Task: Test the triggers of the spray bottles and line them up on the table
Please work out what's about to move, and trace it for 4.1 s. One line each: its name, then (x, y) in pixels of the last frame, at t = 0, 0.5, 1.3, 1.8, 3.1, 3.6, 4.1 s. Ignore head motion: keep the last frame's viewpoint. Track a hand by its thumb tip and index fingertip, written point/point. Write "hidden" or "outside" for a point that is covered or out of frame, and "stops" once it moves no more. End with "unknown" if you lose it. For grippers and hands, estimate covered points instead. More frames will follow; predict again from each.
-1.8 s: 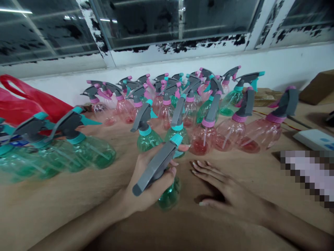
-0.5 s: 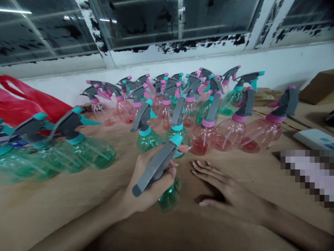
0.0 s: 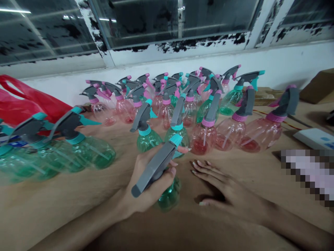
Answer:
green spray bottle with teal collar: (164, 181) (165, 181) (165, 181) (165, 180) (164, 182) (166, 183) (165, 190)

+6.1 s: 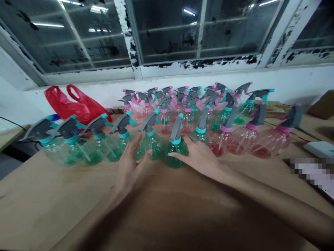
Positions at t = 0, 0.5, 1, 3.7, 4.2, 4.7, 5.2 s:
green spray bottle with teal collar: (176, 148) (182, 174) (203, 201) (211, 176) (211, 176) (210, 175) (209, 174)
left hand: (151, 151)/(144, 135) (191, 172)/(182, 143) (211, 181)/(218, 161) (216, 169)/(223, 166) (213, 166)/(220, 164) unknown
right hand: (171, 153)/(180, 139) (180, 184)/(186, 170) (192, 235)/(195, 184) (224, 186)/(214, 165) unknown

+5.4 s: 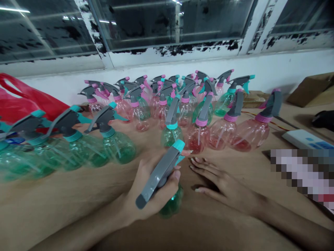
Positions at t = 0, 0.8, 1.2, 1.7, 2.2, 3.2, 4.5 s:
left hand: (174, 171)/(183, 171) (176, 171)/(183, 170) (176, 172)/(182, 170) (175, 171)/(180, 173) (176, 172)/(180, 172) (171, 177)/(182, 175) (174, 167)/(186, 158)

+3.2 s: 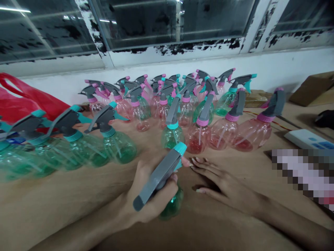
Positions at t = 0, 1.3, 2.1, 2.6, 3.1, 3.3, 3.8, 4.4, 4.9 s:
left hand: (172, 178)/(183, 176) (175, 167)/(187, 158) (175, 169)/(189, 155) (175, 169)/(188, 155) (169, 175)/(184, 170) (169, 175)/(182, 168) (174, 168)/(187, 154) stops

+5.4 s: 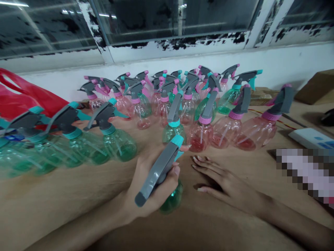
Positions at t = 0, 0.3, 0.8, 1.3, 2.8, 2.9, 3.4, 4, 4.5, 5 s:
left hand: (175, 168)/(189, 154) (174, 168)/(186, 153) (175, 168)/(189, 153) (171, 172)/(182, 168) (174, 167)/(186, 150) (174, 167)/(186, 149) (174, 166)/(188, 146) (175, 166)/(185, 147) (170, 170)/(184, 163) (175, 164)/(187, 150)

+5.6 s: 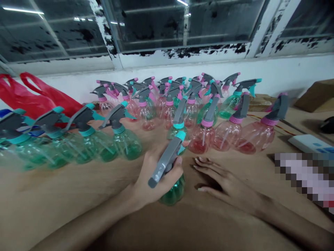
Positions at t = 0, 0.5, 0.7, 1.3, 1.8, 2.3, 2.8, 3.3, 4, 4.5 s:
green spray bottle with teal collar: (170, 176) (157, 170) (151, 166) (152, 148) (151, 139) (150, 136) stops
green spray bottle with teal collar: (178, 128) (178, 128) (178, 128) (178, 128) (178, 128) (178, 128) (177, 134) (181, 162) (188, 183) (180, 166)
left hand: (180, 160)/(187, 149) (173, 153)/(170, 140) (168, 154)/(163, 132) (124, 182)/(125, 161) (128, 190)/(135, 172) (142, 183)/(149, 166) (159, 179)/(165, 165) (189, 170)/(176, 138) (196, 167)/(199, 161) (184, 154)/(187, 151)
right hand: (202, 189)/(194, 165) (162, 194)/(168, 159) (148, 184)/(158, 156) (148, 158)/(160, 141) (146, 146)/(160, 131) (178, 145)/(186, 138) (170, 140)/(185, 127) (177, 174)/(186, 152) (174, 209)/(183, 170) (204, 190)/(196, 168)

